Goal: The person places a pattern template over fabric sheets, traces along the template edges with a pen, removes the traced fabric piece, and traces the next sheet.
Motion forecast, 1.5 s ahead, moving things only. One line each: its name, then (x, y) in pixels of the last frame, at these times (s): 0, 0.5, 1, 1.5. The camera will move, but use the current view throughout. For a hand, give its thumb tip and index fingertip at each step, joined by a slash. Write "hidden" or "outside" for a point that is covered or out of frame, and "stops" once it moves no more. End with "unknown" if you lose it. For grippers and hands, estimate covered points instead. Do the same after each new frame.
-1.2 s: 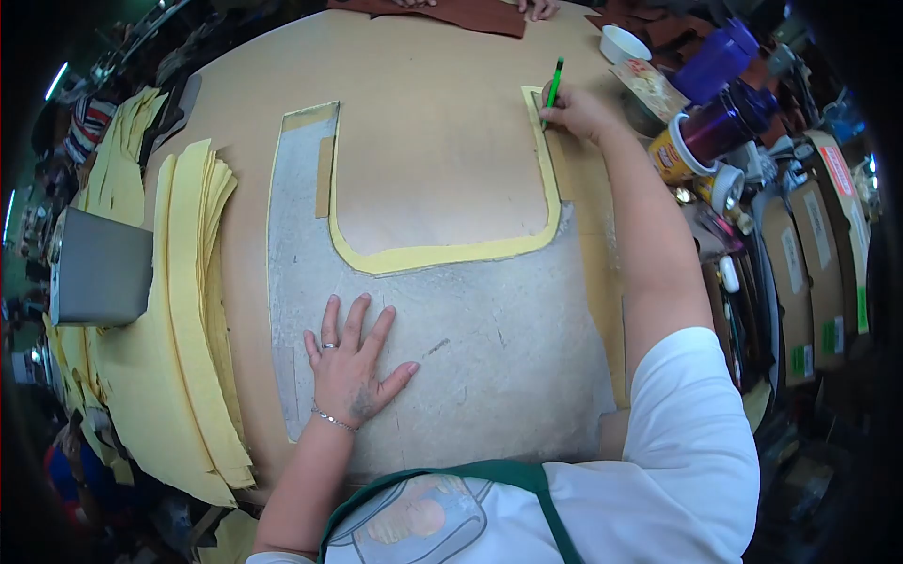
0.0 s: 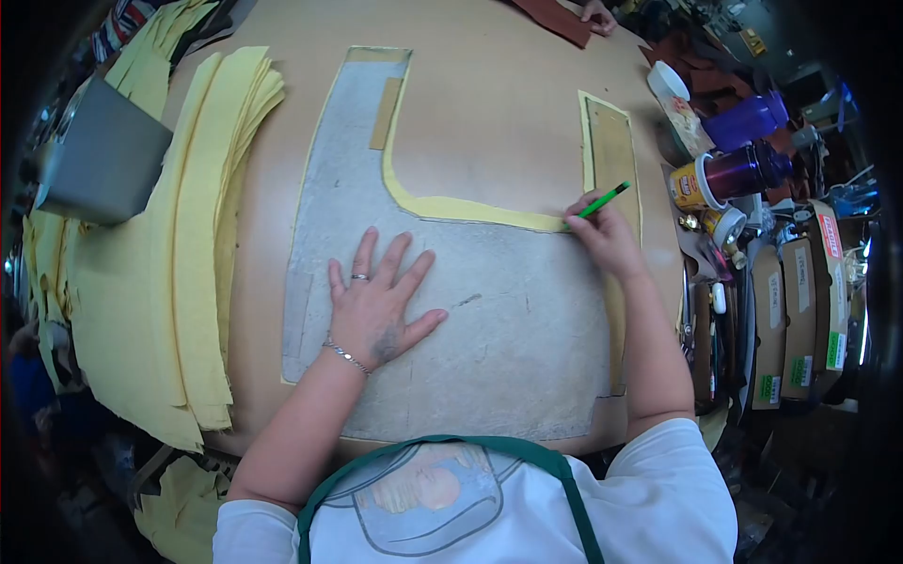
green pen: (600, 203) (613, 85) (620, 91) (627, 87)
left hand: (435, 316)/(426, 258) (440, 317)/(428, 260) (605, 169)/(604, 141) (605, 157)/(603, 130)
right hand: (569, 218)/(574, 209) (592, 94)/(597, 90) (598, 88)/(605, 89) (611, 89)/(618, 88)

